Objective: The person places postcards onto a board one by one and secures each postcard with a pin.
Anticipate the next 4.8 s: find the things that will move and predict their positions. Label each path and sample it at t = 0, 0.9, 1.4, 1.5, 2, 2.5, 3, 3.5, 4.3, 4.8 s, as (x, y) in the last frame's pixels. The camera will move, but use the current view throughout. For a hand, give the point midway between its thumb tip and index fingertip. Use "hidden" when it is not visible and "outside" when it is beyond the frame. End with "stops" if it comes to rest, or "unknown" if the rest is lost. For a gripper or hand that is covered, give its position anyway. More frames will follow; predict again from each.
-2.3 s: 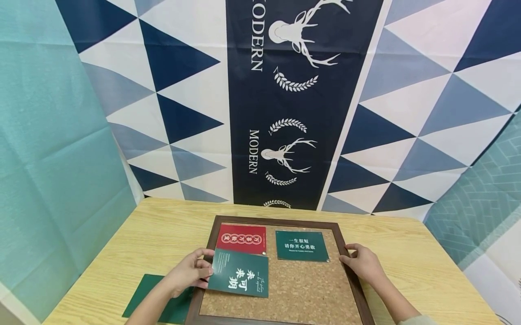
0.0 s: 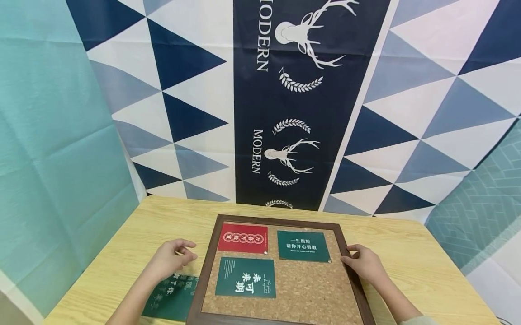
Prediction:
small gold push pin: hidden (179, 274) (179, 274) (179, 274) hidden hidden hidden (186, 255) (196, 252) (198, 253)
left hand: (204, 252) (187, 267) (186, 271) (186, 270) (188, 270) (187, 271) (186, 269) (194, 256) (204, 254) (208, 253)
right hand: (354, 253) (354, 253) (354, 254) (354, 254) (354, 253) (354, 254) (354, 253) (354, 253) (349, 248) (328, 245)

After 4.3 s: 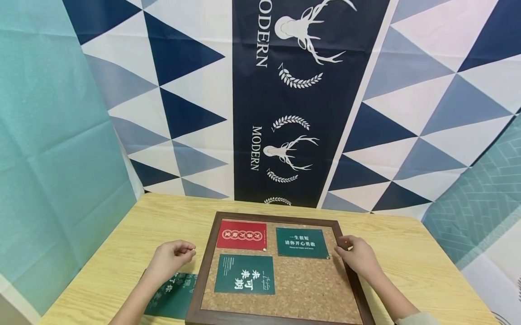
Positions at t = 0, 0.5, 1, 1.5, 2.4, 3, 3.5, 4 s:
small gold push pin: (195, 250) (197, 251) (203, 250) (206, 249) (216, 251) (219, 252) (221, 253) (223, 255)
left hand: (203, 252) (206, 251) (213, 251) (216, 250) (225, 251) (228, 253) (230, 253) (232, 254)
right hand: (347, 245) (326, 242) (300, 246) (289, 248) (272, 259) (264, 267) (261, 274) (261, 275)

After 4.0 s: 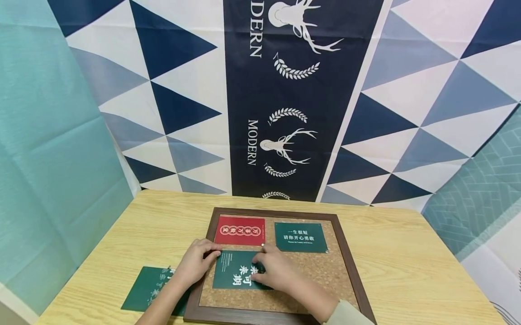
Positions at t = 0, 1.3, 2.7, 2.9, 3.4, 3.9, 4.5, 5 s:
left hand: (230, 251) (231, 253) (230, 251) (230, 251) (230, 252) (231, 252) (225, 252) (211, 250)
right hand: (259, 271) (259, 271) (259, 272) (259, 272) (259, 272) (262, 270) (287, 248) (316, 241)

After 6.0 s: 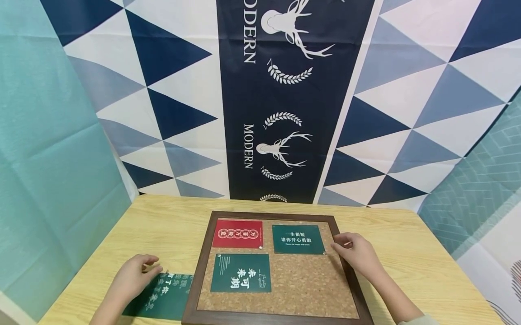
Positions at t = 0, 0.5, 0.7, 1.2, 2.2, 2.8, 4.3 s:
green postcard with columns of silvery characters: (158, 295) (158, 295) (158, 295) (155, 296) (155, 293) (157, 286) (160, 277)
left hand: (170, 264) (155, 271) (155, 273) (153, 277) (149, 274) (145, 268) (148, 262)
right hand: (343, 243) (350, 243) (350, 245) (352, 247) (351, 250) stops

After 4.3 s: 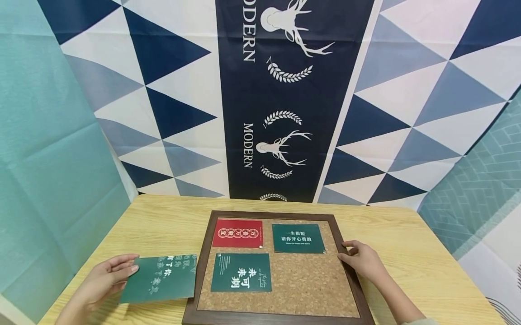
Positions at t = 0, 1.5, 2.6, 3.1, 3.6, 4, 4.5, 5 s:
green postcard with columns of silvery characters: (160, 278) (192, 270) (218, 268) (233, 268) (251, 268) (261, 268) (272, 271) (281, 273)
left hand: (148, 262) (178, 255) (203, 252) (217, 252) (235, 251) (245, 251) (255, 253) (265, 255)

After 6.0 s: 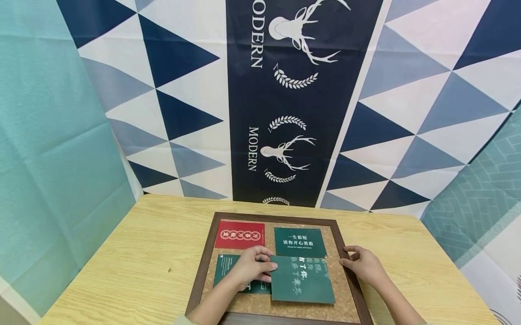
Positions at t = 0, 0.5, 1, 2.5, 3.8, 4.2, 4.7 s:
left hand: (285, 261) (290, 262) (291, 262) (292, 265) (261, 251) (249, 253) (224, 249)

